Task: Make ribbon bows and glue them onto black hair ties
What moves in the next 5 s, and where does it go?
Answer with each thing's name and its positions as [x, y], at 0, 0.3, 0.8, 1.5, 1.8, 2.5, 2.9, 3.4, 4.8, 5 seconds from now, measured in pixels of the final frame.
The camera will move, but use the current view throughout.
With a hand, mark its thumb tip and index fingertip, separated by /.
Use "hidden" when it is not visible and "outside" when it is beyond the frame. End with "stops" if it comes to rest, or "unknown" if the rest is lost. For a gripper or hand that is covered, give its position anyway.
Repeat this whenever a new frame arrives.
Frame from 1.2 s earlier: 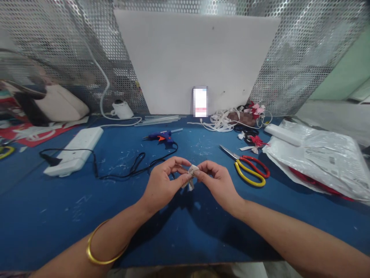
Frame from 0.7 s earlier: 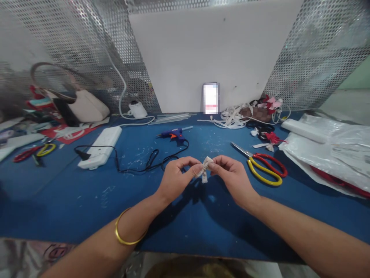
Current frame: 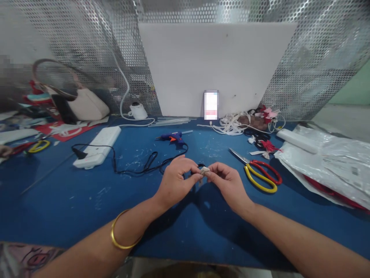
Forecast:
left hand: [202, 175]/[201, 178] [204, 175]/[203, 175] [201, 170]/[200, 173] [199, 164]/[203, 172] [202, 169]/[201, 175] [205, 175]/[200, 181] [205, 174]/[202, 179] [206, 173]/[200, 181] [206, 176]/[201, 182] [204, 171]/[204, 181]
right hand: [205, 172]/[208, 177] [206, 170]/[207, 176] [211, 164]/[207, 170] [205, 172]/[204, 177] [204, 173]/[203, 176] stops

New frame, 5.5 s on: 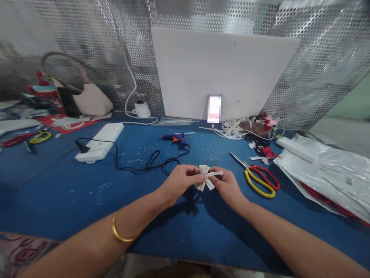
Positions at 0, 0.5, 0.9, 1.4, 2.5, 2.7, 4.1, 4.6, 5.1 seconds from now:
cream ribbon bow on black hair tie: [205, 176] [206, 178] [203, 180] [206, 177] [207, 174] [207, 175] [201, 170] [205, 176] [206, 177]
left hand: [210, 178]/[204, 182] [208, 172]/[206, 181] [209, 175]/[202, 182] [210, 178]/[206, 182] [207, 168]/[208, 180] [209, 174]/[206, 181] [200, 165]/[205, 169] [207, 176]/[203, 183] [210, 178]/[202, 185]

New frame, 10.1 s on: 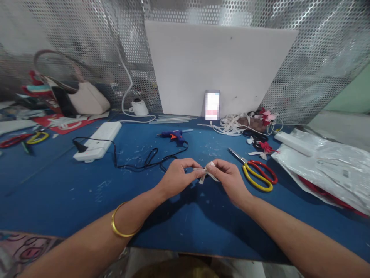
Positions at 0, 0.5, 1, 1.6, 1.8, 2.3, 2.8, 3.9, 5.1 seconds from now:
left hand: [206, 171]/[204, 176] [207, 171]/[204, 178] [204, 165]/[203, 167] [205, 166]/[203, 170] [206, 170]/[204, 171] [208, 176]/[204, 177] [206, 175]/[204, 179] [205, 168]/[204, 168] [200, 159]/[204, 166]

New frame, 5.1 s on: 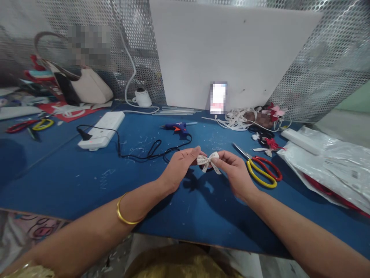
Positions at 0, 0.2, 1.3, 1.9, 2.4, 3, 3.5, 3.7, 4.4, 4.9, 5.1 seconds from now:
cream ribbon bow on black hair tie: [209, 161] [210, 160] [210, 154] [216, 150] [266, 101] [251, 110] stops
red ribbon bow: [272, 144] [272, 144] [272, 144] [272, 144] [272, 144] [271, 142] [273, 135] [230, 153] [193, 150] [196, 153] [196, 155]
left hand: [206, 151]/[209, 159] [210, 159]/[208, 159] [209, 160]/[207, 156] [202, 158]/[201, 150] [208, 167]/[209, 166] [209, 167]/[209, 167] [217, 162]/[216, 163] [217, 151]/[222, 166] [196, 146]/[194, 147] [196, 150]/[196, 154] [198, 153]/[198, 155]
right hand: [212, 159]/[212, 162] [214, 159]/[214, 161] [218, 157]/[214, 154] [222, 159]/[225, 161] [271, 106]/[273, 109] [269, 144]/[273, 147] [271, 136]/[266, 136] [240, 157]/[229, 152] [263, 134]/[262, 137] [278, 126]/[278, 126] [282, 117]/[279, 114]

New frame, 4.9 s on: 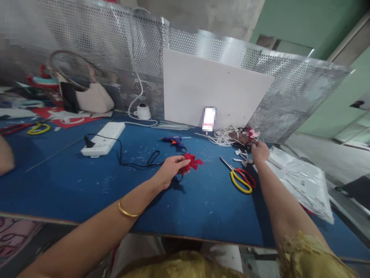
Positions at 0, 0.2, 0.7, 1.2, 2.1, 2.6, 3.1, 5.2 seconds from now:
red ribbon bow: [193, 162] [192, 165] [204, 180] [181, 171] [175, 177] [190, 178] [210, 168] [201, 172]
black hair tie: hidden [253, 138] [204, 160] [181, 154] [184, 162] [189, 163] [205, 160] [199, 164]
blue hot glue gun: [175, 141] [175, 141] hidden hidden [183, 132] [238, 151] [236, 162] hidden
left hand: [192, 161]/[191, 164] [193, 162]/[193, 165] [202, 175]/[202, 178] [183, 166]/[186, 167] [182, 173]/[182, 174] [191, 175]/[191, 175] [205, 170]/[207, 171] [195, 171]/[198, 172]
right hand: [253, 145]/[253, 145] [254, 138]/[253, 137] [205, 158]/[205, 160] [197, 156]/[197, 159] [182, 135]/[182, 136] [232, 152]/[228, 153] [228, 167]/[223, 168] unknown

